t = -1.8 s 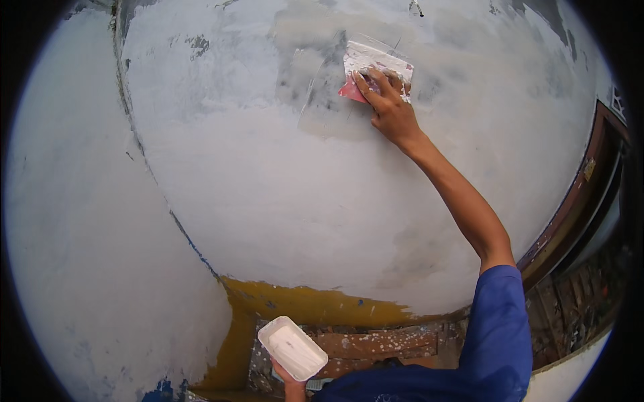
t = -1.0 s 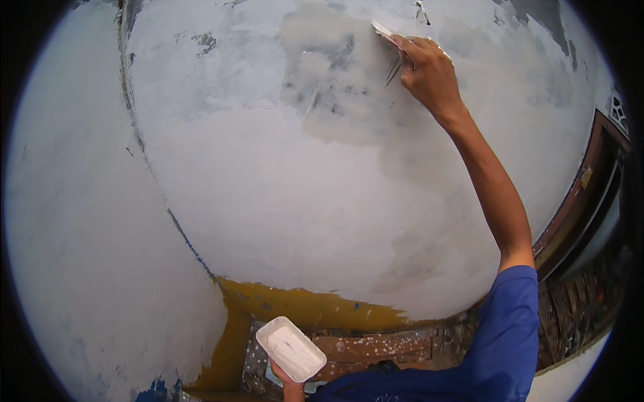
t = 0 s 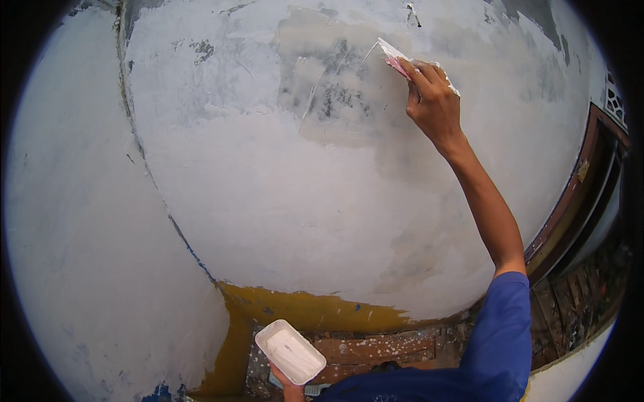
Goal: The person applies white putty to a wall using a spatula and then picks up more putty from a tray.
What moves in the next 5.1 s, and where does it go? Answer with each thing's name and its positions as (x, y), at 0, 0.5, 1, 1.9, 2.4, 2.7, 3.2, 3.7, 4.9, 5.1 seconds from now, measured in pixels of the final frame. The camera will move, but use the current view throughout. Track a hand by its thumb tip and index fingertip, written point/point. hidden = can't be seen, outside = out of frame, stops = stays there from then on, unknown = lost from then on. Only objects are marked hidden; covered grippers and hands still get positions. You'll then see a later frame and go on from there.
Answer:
red putty spatula: (408, 63) (353, 127) (398, 63) (378, 136) (363, 173) (438, 79) (391, 138) (405, 172) (456, 114) (468, 89)
rectangular plastic putty tray: (290, 353) (291, 353) (294, 350) (294, 352) (299, 348) (295, 351) (300, 344) (302, 343) (305, 344) (308, 339)
left hand: (267, 358)/(279, 340) (267, 357)/(277, 340) (270, 355)/(281, 338) (269, 357)/(281, 339) (277, 351)/(290, 336) (274, 355)/(286, 339) (277, 346)/(291, 329) (279, 346)/(292, 329) (283, 347)/(296, 333) (286, 341)/(300, 327)
right hand: (415, 85)/(401, 61) (363, 148)/(348, 131) (400, 87)/(386, 66) (391, 155)/(373, 143) (375, 190)/(357, 184) (443, 97)/(433, 78) (402, 156)/(388, 147) (421, 179)/(406, 176) (464, 133)/(456, 119) (474, 109)/(466, 93)

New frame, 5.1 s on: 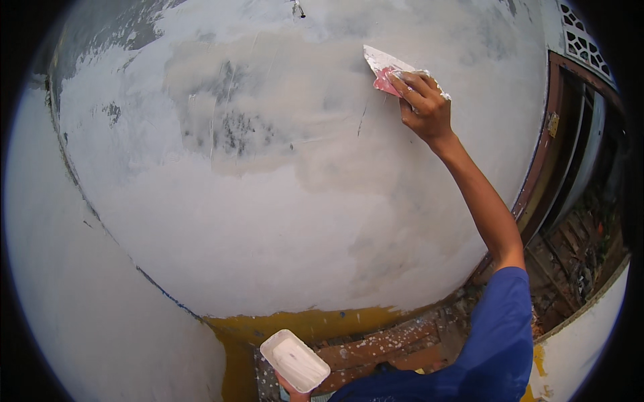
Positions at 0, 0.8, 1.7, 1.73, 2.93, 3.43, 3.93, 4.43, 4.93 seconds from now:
red putty spatula: (393, 71) (383, 142) (384, 172) (388, 178) (351, 158) (386, 131) (347, 158) (360, 179) (309, 309)
right hand: (406, 93)/(391, 77) (401, 164)/(382, 152) (398, 191)/(381, 182) (401, 193)/(385, 183) (375, 170)/(353, 159) (404, 150)/(385, 134) (372, 167)/(347, 160) (380, 195)/(359, 186) (320, 309)/(310, 298)

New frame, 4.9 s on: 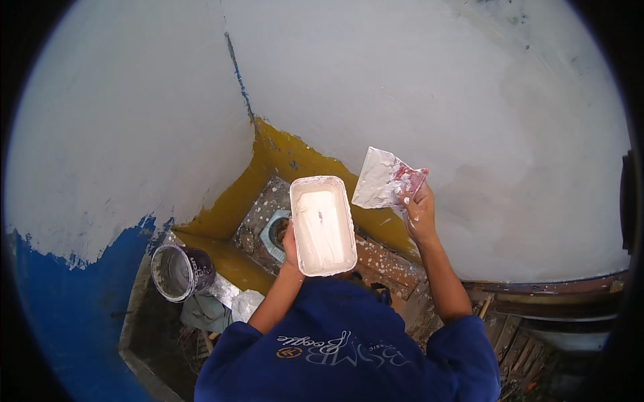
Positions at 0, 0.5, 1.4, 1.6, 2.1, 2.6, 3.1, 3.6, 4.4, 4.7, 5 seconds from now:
red putty spatula: (388, 180) (334, 189) (355, 201) (386, 185) (347, 233) (359, 189) (349, 209) (310, 225) (302, 222) (327, 213) (454, 98)
rectangular plastic putty tray: (323, 226) (316, 226) (308, 225) (298, 225) (296, 218) (301, 229) (308, 221) stops
left hand: (292, 216)/(315, 205) (284, 224)/(305, 209) (276, 229)/(291, 211) (265, 229)/(281, 210) (271, 225)/(287, 204) (272, 232)/(287, 214) (283, 229)/(299, 211) (275, 227)/(296, 208) (278, 227)/(296, 211) (281, 221)/(300, 207) (281, 219)/(303, 204)
right hand: (399, 188)/(398, 171) (345, 208)/(334, 191) (360, 221)/(353, 206) (386, 202)/(383, 186) (353, 233)/(353, 219) (367, 191)/(371, 181) (354, 214)/(359, 199) (318, 228)/(317, 212) (308, 230)/(305, 220) (330, 205)/(327, 196) (469, 109)/(467, 87)

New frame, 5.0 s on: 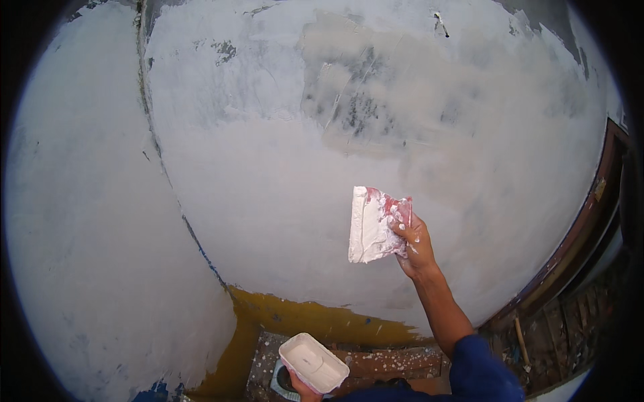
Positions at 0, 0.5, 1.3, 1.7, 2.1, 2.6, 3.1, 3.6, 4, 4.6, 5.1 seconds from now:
red putty spatula: (377, 224) (366, 109) (356, 113) (347, 154) (382, 115) (354, 169) (363, 121) (385, 18) (373, 54) outside (378, 34)
right hand: (390, 226)/(384, 209) (360, 128)/(344, 108) (355, 139)/(341, 114) (344, 174)/(328, 153) (386, 137)/(372, 117) (356, 189)/(340, 170) (382, 124)/(380, 114) (398, 36)/(377, 24) (389, 58)/(379, 45) outside (394, 57)/(374, 43)

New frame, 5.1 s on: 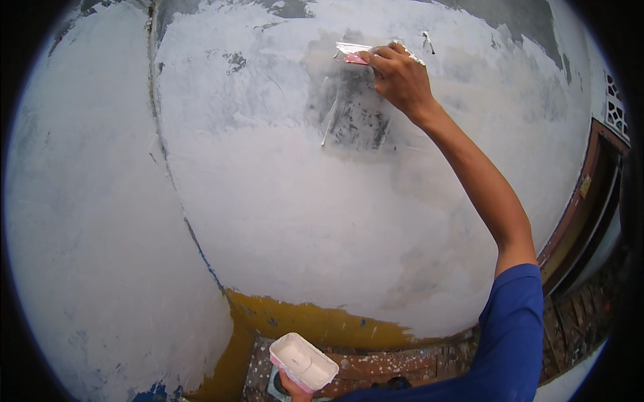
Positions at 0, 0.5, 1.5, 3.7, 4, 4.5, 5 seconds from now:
red putty spatula: (364, 53) (372, 104) (382, 69) (349, 138) (365, 133) (388, 104) (387, 173)
right hand: (377, 73)/(360, 62) (385, 117)/(371, 109) (389, 88)/(375, 76) (365, 145)/(345, 135) (369, 155)/(355, 142) (398, 125)/(384, 112) (387, 190)/(375, 179)

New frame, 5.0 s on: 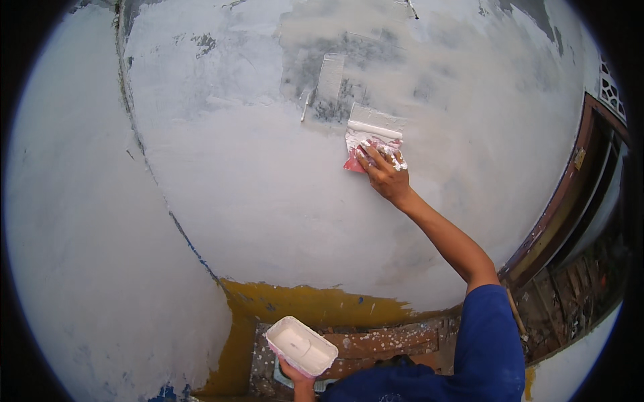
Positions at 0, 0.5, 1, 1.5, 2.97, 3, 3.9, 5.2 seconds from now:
red putty spatula: (373, 146) (396, 106) (384, 57) (325, 131) (354, 113) (346, 126) (356, 44) (364, 131)
right hand: (374, 164)/(361, 153) (396, 128)/(385, 112) (384, 80)/(374, 64) (336, 146)/(322, 135) (358, 134)/(340, 119) (352, 147)/(333, 134) (359, 70)/(346, 52) (374, 153)/(356, 138)

